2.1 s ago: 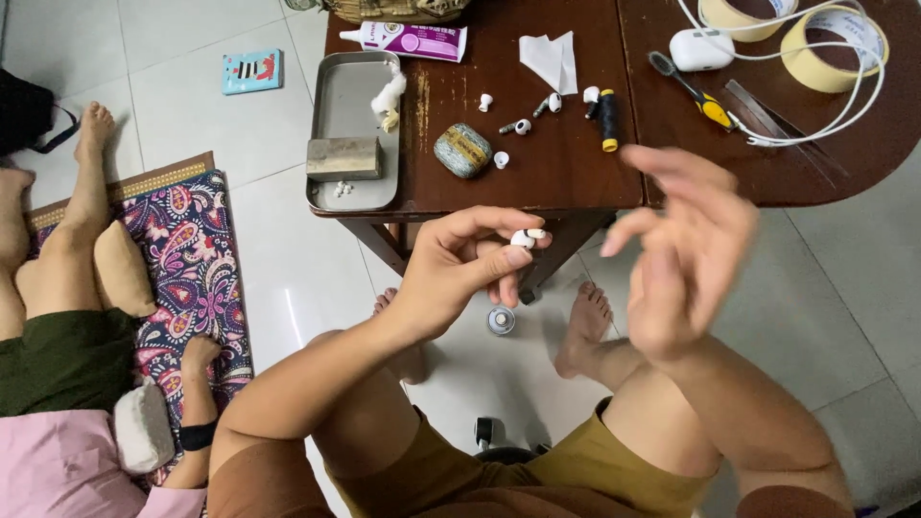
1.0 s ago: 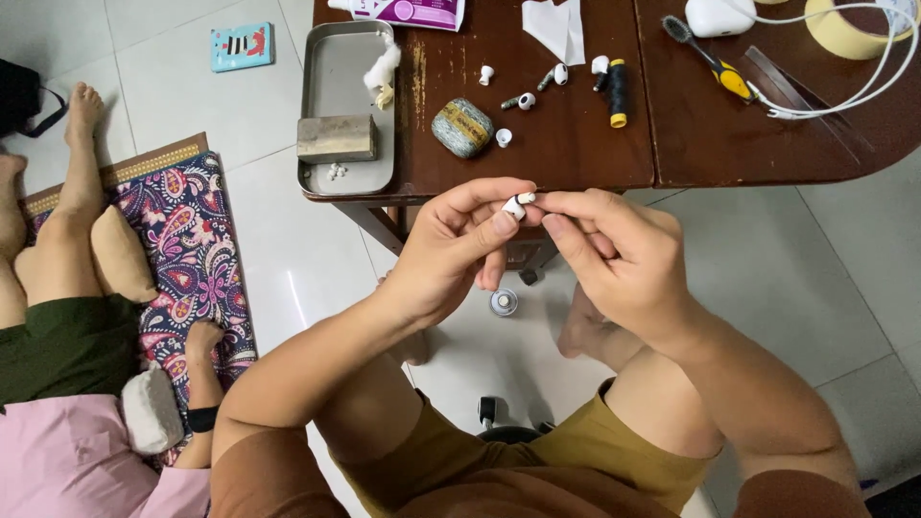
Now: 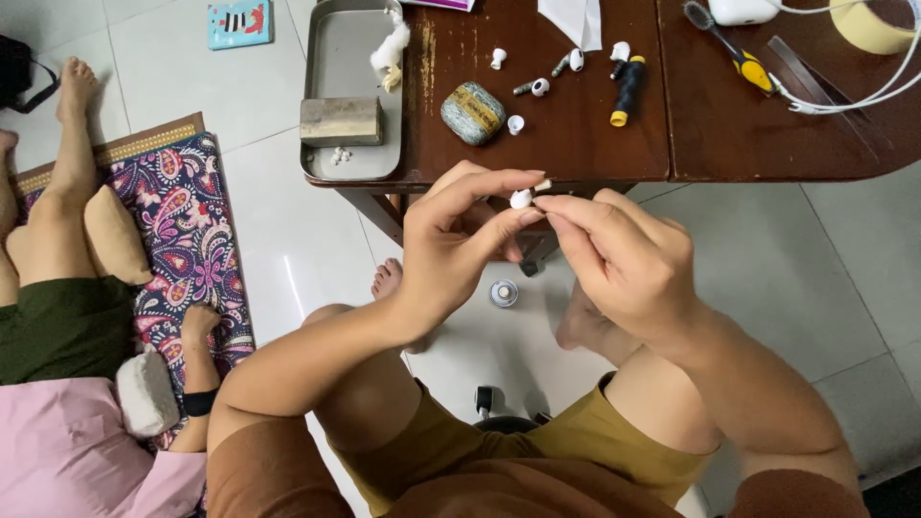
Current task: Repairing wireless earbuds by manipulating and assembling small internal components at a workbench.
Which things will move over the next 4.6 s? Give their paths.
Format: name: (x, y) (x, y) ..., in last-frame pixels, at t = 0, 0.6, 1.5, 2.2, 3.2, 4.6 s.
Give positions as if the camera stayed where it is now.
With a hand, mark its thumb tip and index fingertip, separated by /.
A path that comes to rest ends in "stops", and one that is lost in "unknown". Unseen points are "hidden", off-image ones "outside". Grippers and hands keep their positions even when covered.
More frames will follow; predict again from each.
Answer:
white earbud with thread-wrapped stem: (527, 196) (540, 208) (556, 222) (555, 226) (555, 220) (533, 206)
left hand: (537, 211)/(535, 174) (548, 222)/(550, 186) (558, 243)/(555, 207) (560, 242)/(565, 217) (556, 245)/(557, 202) (546, 228)/(546, 194)
right hand: (561, 205)/(546, 198) (581, 191)/(567, 187) (575, 185)/(570, 185) (577, 190)/(569, 190) (583, 192)/(572, 190) (578, 200)/(555, 198)

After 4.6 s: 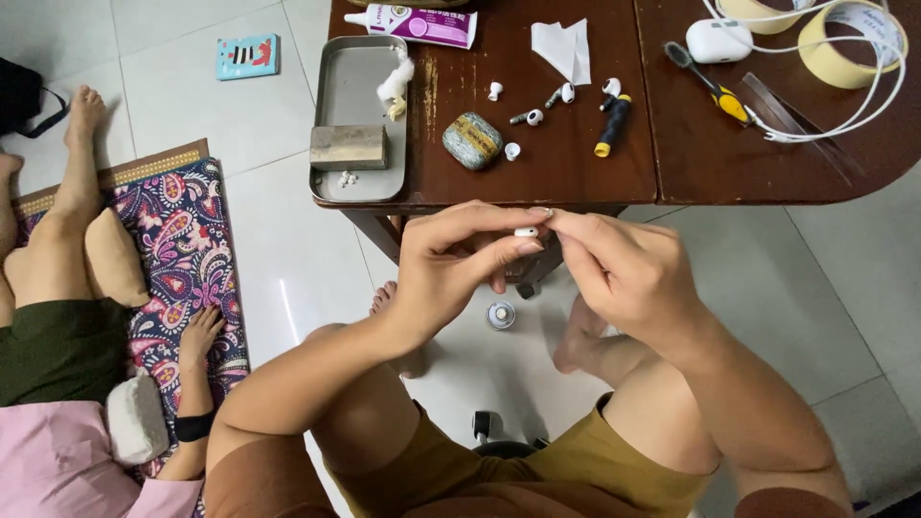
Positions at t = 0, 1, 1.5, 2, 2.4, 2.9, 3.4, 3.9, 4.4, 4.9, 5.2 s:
white earbud with thread-wrapped stem: (530, 229) (532, 231) (534, 233) (533, 231) (524, 224) (516, 216) stops
left hand: (542, 249)/(541, 217) (541, 256)/(536, 217) (544, 262)/(537, 205) (543, 259)/(535, 209) (531, 245)/(530, 206) (521, 238)/(515, 199) (520, 236)/(514, 197) (520, 240)/(515, 201) stops
right hand: (572, 223)/(550, 221) (573, 235)/(553, 228) (575, 228)/(549, 227) (574, 228)/(548, 224) (568, 235)/(557, 211) (561, 247)/(532, 221) stops

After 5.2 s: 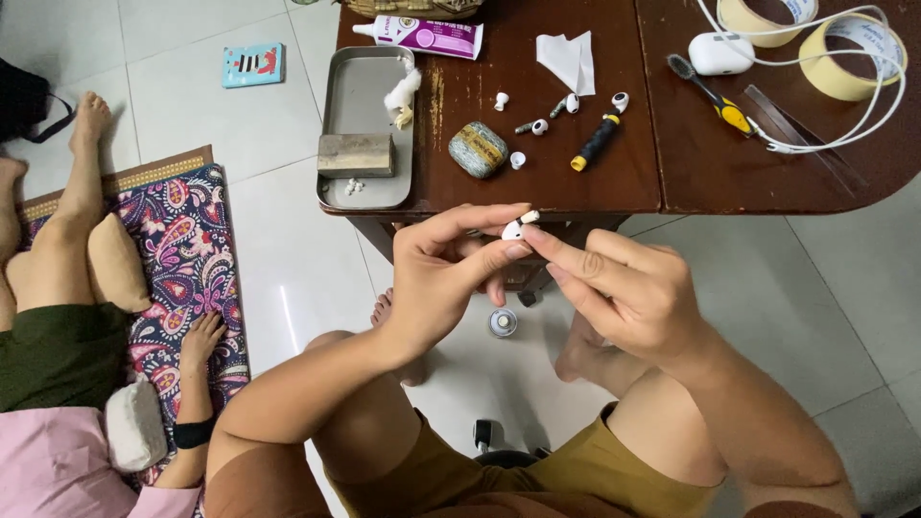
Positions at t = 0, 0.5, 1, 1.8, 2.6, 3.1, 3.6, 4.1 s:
white earbud with thread-wrapped stem: (518, 226) (522, 226) (523, 218) (535, 207) (533, 266) (535, 254) (539, 236) (531, 226)
left hand: (523, 253)/(517, 214) (528, 252)/(521, 210) (531, 244)/(527, 203) (538, 227)/(539, 190) (535, 289)/(541, 250) (541, 275)/(547, 237) (543, 258)/(544, 214) (540, 247)/(533, 204)
right hand: (562, 257)/(532, 230) (567, 254)/(534, 228) (570, 248)/(536, 221) (581, 185)/(561, 174) (673, 296)/(746, 245) (558, 239)/(539, 215) (566, 223)/(556, 219) (554, 220)/(542, 215)

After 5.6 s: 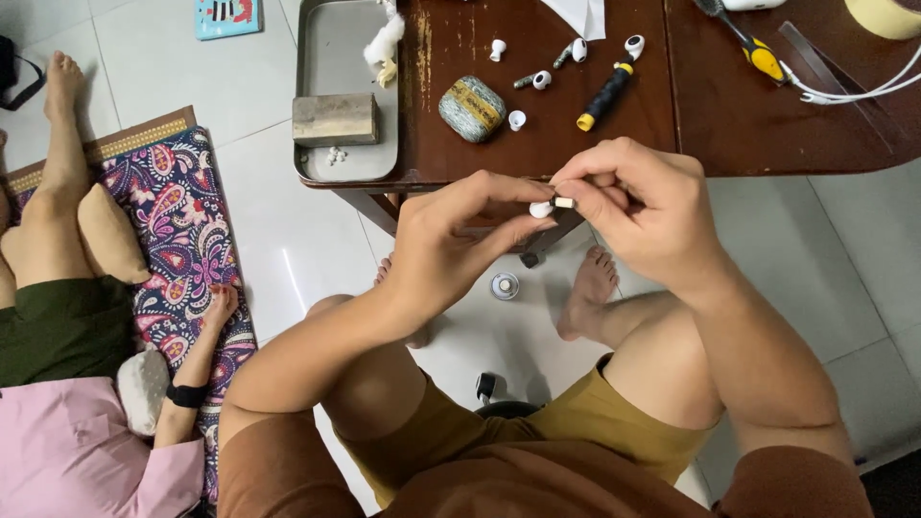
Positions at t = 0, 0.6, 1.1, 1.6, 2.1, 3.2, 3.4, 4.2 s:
white earbud with thread-wrapped stem: (548, 207) (550, 214) (552, 218) (550, 211) (540, 199) (532, 183) (534, 184) (550, 204)
left hand: (551, 221)/(551, 196) (557, 229)/(553, 202) (558, 233)/(555, 206) (556, 227)/(556, 193) (550, 217)/(555, 181) (544, 197)/(534, 160) (542, 200)/(535, 165) (554, 218)/(557, 189)

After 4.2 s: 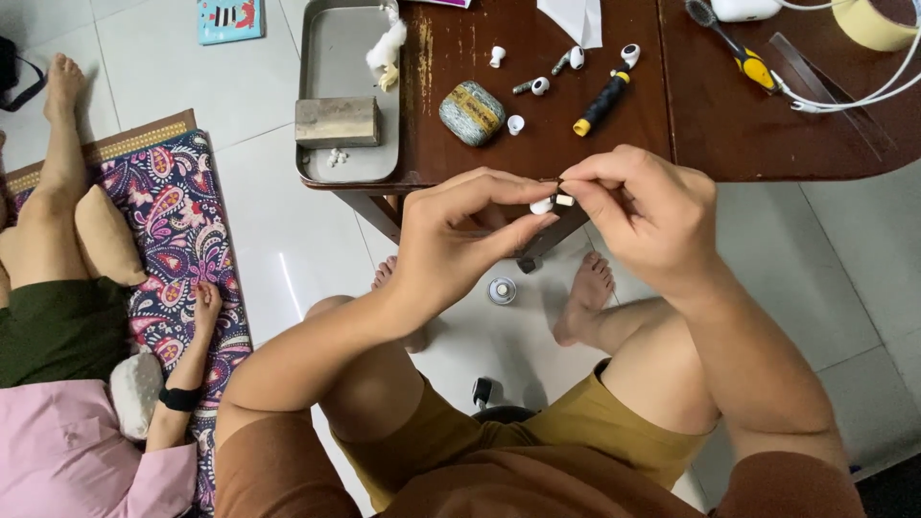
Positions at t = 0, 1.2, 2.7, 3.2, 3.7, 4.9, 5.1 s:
white earbud with thread-wrapped stem: (548, 204) (541, 198) (542, 208) (553, 206) (552, 209) (533, 185) (531, 185)
left hand: (552, 219)/(555, 190) (553, 215)/(549, 177) (550, 217)/(551, 184) (557, 223)/(559, 190) (554, 222)/(564, 187) (543, 208)/(539, 169) (541, 208)/(533, 169)

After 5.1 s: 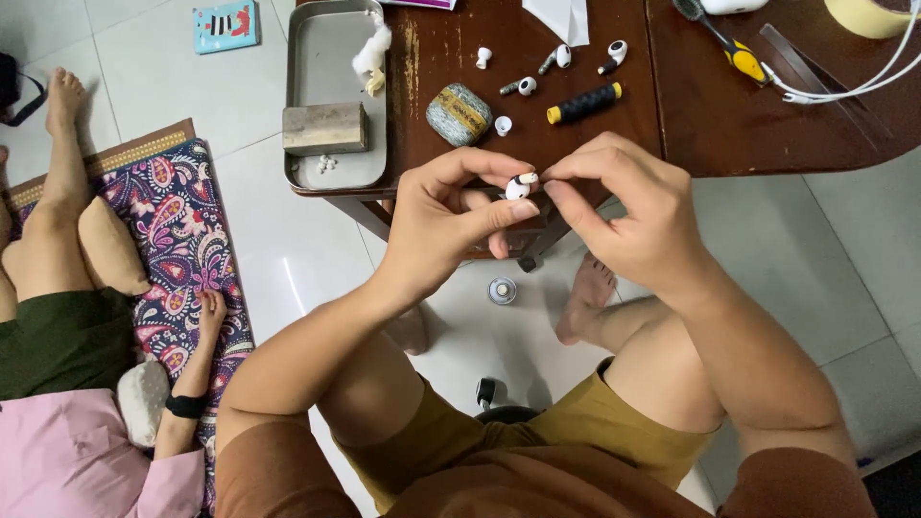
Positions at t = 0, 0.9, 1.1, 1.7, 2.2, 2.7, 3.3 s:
white earbud with thread-wrapped stem: (520, 186) (531, 215) (529, 211) (532, 214) (531, 198) (528, 204) (516, 191)
left hand: (530, 209)/(521, 170) (538, 235)/(533, 206) (535, 225)/(532, 201) (538, 230)/(535, 206) (532, 206)/(527, 193) (534, 212)/(527, 201) (526, 200)/(515, 190)
right hand: (551, 173)/(548, 171) (583, 227)/(574, 187) (558, 226)/(558, 200) (552, 215)/(553, 200) (679, 92)/(661, 91) (772, 41)/(764, 33) (704, 32)/(712, 17)

